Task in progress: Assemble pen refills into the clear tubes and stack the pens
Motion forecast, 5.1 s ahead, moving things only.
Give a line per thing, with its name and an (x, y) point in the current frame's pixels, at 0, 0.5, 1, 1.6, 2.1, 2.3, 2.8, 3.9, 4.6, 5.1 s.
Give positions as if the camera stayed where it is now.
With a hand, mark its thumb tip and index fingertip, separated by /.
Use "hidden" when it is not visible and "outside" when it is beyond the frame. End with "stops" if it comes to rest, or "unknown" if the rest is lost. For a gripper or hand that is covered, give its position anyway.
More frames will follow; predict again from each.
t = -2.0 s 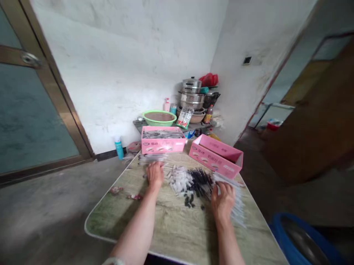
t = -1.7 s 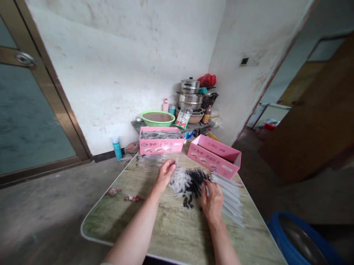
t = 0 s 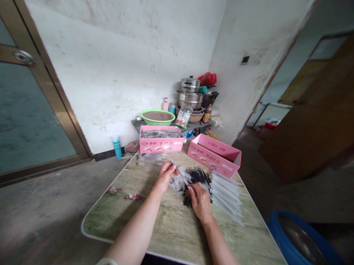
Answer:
bunch of clear pen tubes: (178, 172) (178, 172) (178, 172) (178, 173) (178, 172) (178, 171) (167, 166) (176, 168) (186, 178) (183, 179)
left hand: (177, 166)/(175, 166) (176, 165)/(174, 166) (177, 166)/(175, 166) (176, 165)/(174, 166) (176, 166)/(174, 166) (177, 166)/(174, 166) (170, 162)/(167, 164) (178, 167)/(175, 164) (187, 175)/(185, 170) (186, 173)/(181, 174)
right hand: (190, 187)/(187, 190) (189, 187)/(187, 191) (189, 187)/(189, 189) (189, 187)/(187, 189) (188, 188)/(189, 189) (189, 187)/(187, 190) (199, 185)/(198, 185) (202, 184)/(200, 181) (187, 186)/(187, 192) (183, 187)/(187, 192)

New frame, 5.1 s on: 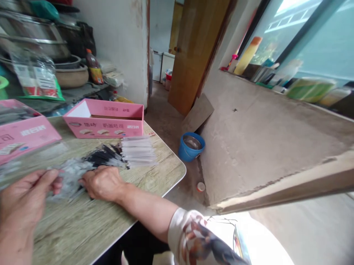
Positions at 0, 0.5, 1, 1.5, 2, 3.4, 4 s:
bunch of clear pen tubes: (67, 177) (64, 175) (62, 180) (63, 176) (62, 179) (73, 184) (68, 178)
left hand: (62, 169)/(60, 173) (63, 171)/(65, 166) (58, 175)/(52, 177) (52, 174)/(60, 167) (54, 174)/(54, 175) (43, 175)/(62, 171) (54, 170)/(65, 173)
right hand: (74, 186)/(90, 184) (69, 187)/(84, 183) (74, 189)/(86, 187) (75, 185)/(85, 187) (74, 187)/(83, 188) (69, 180)/(69, 193) (76, 182)/(86, 185)

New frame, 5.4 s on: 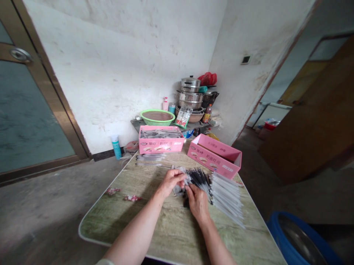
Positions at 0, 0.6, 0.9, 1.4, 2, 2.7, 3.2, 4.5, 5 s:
bunch of clear pen tubes: (187, 181) (187, 182) (188, 183) (187, 182) (189, 186) (192, 185) (228, 181) hidden hidden
bunch of clear pen tubes: hidden hidden hidden hidden hidden hidden hidden (161, 160) (179, 170)
left hand: (187, 176)/(186, 178) (188, 176)/(186, 179) (188, 177)/(188, 179) (189, 176)/(186, 180) (189, 178)/(190, 180) (181, 168)/(180, 172) (183, 177)/(183, 177) (163, 163)/(164, 162) (177, 165)/(176, 162)
right hand: (187, 187)/(186, 195) (188, 187)/(187, 194) (189, 185)/(185, 195) (187, 187)/(187, 195) (190, 186)/(186, 196) (193, 186)/(192, 185) (223, 184)/(221, 179) (203, 186)/(201, 178) (191, 188)/(189, 188)

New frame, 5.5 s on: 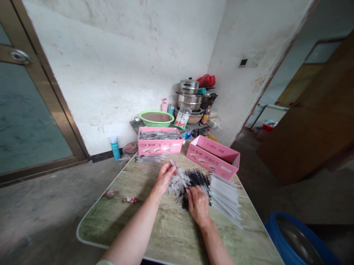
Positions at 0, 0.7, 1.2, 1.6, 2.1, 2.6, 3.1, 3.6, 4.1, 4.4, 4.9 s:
bunch of clear pen tubes: (178, 172) (177, 171) (177, 172) (177, 171) (177, 173) (177, 174) (168, 167) (173, 169) (161, 165) (177, 169) (186, 177)
left hand: (176, 167)/(175, 165) (176, 167)/(174, 166) (176, 167)/(174, 166) (176, 167)/(174, 166) (176, 167)/(174, 166) (176, 168)/(175, 166) (170, 165)/(168, 163) (173, 166)/(171, 164) (163, 162)/(160, 160) (176, 168)/(175, 164) (179, 171)/(179, 169)
right hand: (188, 190)/(186, 192) (189, 190)/(187, 190) (189, 189)/(188, 190) (188, 190)/(188, 190) (187, 189)/(187, 190) (189, 190)/(188, 191) (204, 187)/(202, 186) (192, 189)/(188, 188) (200, 187)/(197, 188) (198, 187)/(195, 183) (194, 188)/(192, 184)

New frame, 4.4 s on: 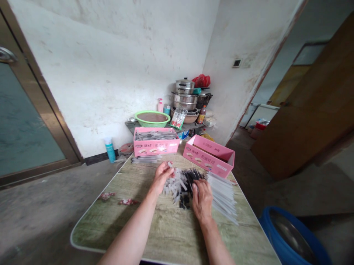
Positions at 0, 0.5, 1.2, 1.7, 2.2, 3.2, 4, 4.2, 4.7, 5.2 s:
bunch of clear pen tubes: (174, 169) (183, 176) (183, 182) (183, 185) (182, 184) (183, 183) (221, 179) (225, 181) (218, 179) hidden
left hand: (173, 168)/(172, 164) (176, 171)/(176, 169) (183, 177)/(185, 179) (184, 178)/(185, 182) (183, 177)/(183, 181) (184, 176)/(185, 180) (175, 172)/(178, 166) (175, 175)/(180, 172) (161, 169)/(160, 161) (150, 162)/(152, 155)
right hand: (195, 186)/(192, 182) (191, 187)/(189, 184) (185, 188)/(182, 196) (186, 187)/(180, 196) (185, 186)/(180, 194) (184, 186)/(182, 194) (214, 182)/(213, 177) (219, 182)/(217, 178) (210, 184)/(209, 177) (207, 185)/(207, 177)

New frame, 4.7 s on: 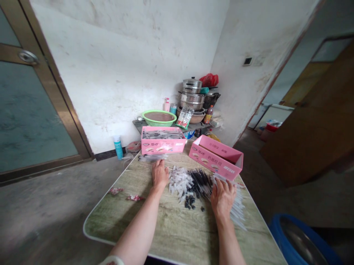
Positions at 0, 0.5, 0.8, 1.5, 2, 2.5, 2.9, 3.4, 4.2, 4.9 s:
pile of clear pen tubes with black tips: (152, 158) (153, 158) (154, 163) (156, 169) stops
bunch of clear pen tubes: hidden hidden hidden hidden (170, 161) (183, 173) stops
left hand: (167, 168)/(166, 160) (157, 161)/(158, 154) (158, 165)/(161, 161) (160, 172)/(161, 169) (172, 163)/(172, 161) (185, 172)/(183, 171) stops
right hand: (216, 185)/(216, 179) (214, 186)/(214, 179) (213, 186)/(213, 179) (211, 187)/(210, 179) (199, 188)/(198, 183) (191, 190)/(188, 191) stops

